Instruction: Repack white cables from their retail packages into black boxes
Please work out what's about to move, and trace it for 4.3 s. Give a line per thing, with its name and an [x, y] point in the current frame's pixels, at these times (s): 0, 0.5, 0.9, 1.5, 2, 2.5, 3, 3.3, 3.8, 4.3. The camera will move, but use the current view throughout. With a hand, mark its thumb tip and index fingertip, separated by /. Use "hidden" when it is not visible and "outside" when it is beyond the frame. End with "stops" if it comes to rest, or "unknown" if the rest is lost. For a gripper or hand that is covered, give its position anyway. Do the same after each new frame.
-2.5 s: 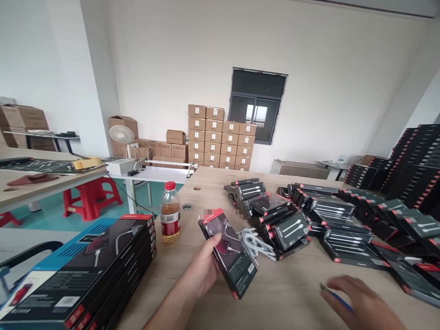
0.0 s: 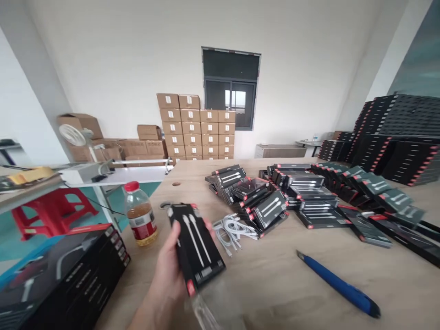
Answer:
black retail cable box: [196, 247] [191, 240] [186, 232] [189, 257] [188, 254] [191, 258] [191, 259] [192, 258] [191, 257] [175, 261]
clear plastic wrap: [203, 302] outside outside hidden hidden hidden hidden hidden hidden hidden

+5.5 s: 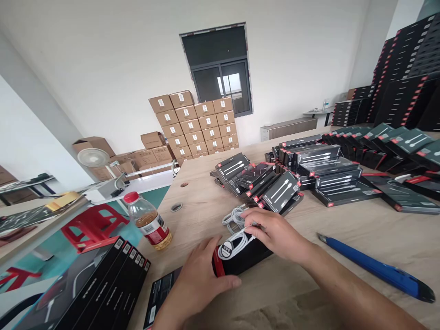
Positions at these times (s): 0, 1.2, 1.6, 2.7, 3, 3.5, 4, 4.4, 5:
black retail cable box: [189, 282] [199, 263] [205, 255] [216, 251] [214, 248] [216, 256] [208, 259] [213, 253] [231, 253]
coiled white cable: [236, 243] [245, 219] stops
right hand: [248, 226]/[245, 231] [253, 203]/[246, 205] [246, 216]/[243, 228] [261, 220]/[256, 189] [233, 252]/[221, 221] [233, 245]/[234, 251] [227, 262]/[223, 223] [226, 268]/[225, 218] [242, 240]/[235, 232]

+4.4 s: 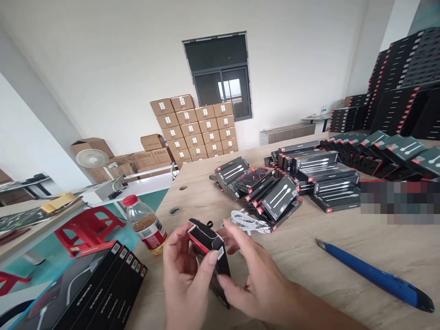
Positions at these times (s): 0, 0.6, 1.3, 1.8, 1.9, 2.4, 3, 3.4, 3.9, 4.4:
black retail cable box: [212, 258] [231, 258] [224, 273] [225, 271] [226, 270] [227, 273] [227, 241] [48, 304] [62, 294] hidden
left hand: [211, 247]/[188, 229] [212, 254]/[213, 248] [205, 266]/[212, 257] [199, 261]/[207, 256] [200, 259]/[208, 255] [200, 268]/[213, 261] [216, 276]/[198, 227] [46, 308]/[33, 274] [55, 315]/[44, 273] unknown
right hand: [225, 274]/[225, 223] [241, 246]/[234, 237] [235, 261]/[223, 261] [237, 259]/[223, 257] [237, 256]/[223, 257] [236, 263]/[218, 265] [244, 227]/[240, 212] [231, 263]/[219, 258] [233, 267]/[218, 267] [262, 211]/[256, 197]

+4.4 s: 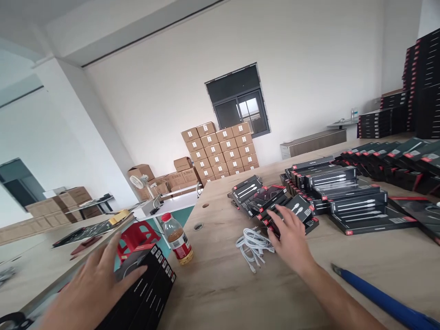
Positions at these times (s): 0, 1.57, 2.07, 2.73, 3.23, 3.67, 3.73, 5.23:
black retail cable box: [294, 214] [220, 250] [212, 250] [216, 253] [226, 258] [245, 272] [239, 266] [215, 245]
blue utility knife: [378, 301] [307, 264] [215, 268] [214, 272] [217, 261] [214, 262] [213, 265] [223, 271]
clear plastic wrap: hidden [212, 253] [207, 251] [211, 254] [220, 259] [237, 273] [231, 268] [211, 248]
right hand: [271, 228]/[265, 214] [318, 266]/[319, 260] [237, 271]/[232, 263] [234, 274]/[230, 267] [237, 263]/[233, 256] [237, 260]/[234, 250] [236, 263]/[233, 253] [232, 269]/[236, 269]

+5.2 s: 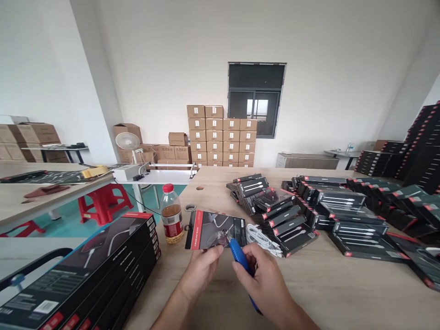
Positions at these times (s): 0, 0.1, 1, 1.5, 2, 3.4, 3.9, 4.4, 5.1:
black retail cable box: [217, 232] [220, 233] [226, 249] [238, 262] [277, 297] [234, 257] [234, 254] [233, 251] [218, 255]
blue utility knife: [243, 266] [246, 259] [355, 295] [395, 321] stops
clear plastic wrap: [219, 235] [222, 235] [226, 249] [241, 260] [285, 249] [248, 312] hidden hidden hidden
left hand: [224, 242]/[223, 220] [228, 247]/[227, 225] [209, 223]/[238, 238] [235, 253]/[245, 259] [257, 327]/[273, 299] [231, 228]/[241, 236] unknown
right hand: [236, 263]/[239, 264] [239, 252]/[242, 255] [335, 282]/[344, 283] [250, 252]/[255, 272] [298, 214]/[303, 234] outside unknown

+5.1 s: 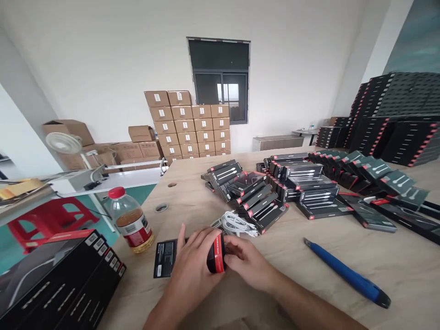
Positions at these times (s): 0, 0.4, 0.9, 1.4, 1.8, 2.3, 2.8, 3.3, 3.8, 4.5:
black retail cable box: [189, 257] [193, 255] [194, 258] [197, 256] [198, 256] [195, 259] [202, 255] [204, 249] [205, 250] [204, 254]
left hand: [217, 262]/[224, 236] [225, 262]/[232, 233] [224, 264]/[235, 238] [227, 261]/[233, 237] [223, 266]/[238, 240] [227, 269]/[234, 239] [223, 270]/[240, 239] [226, 259]/[236, 235] [226, 264]/[240, 236] [222, 266]/[224, 231]
right hand: [223, 260]/[215, 251] [230, 261]/[221, 255] [229, 262]/[221, 258] [235, 256]/[227, 254] [232, 263]/[221, 254] [231, 258]/[224, 249] [234, 254]/[224, 248] [237, 251]/[230, 248] [235, 249]/[228, 246] [234, 244]/[223, 246]

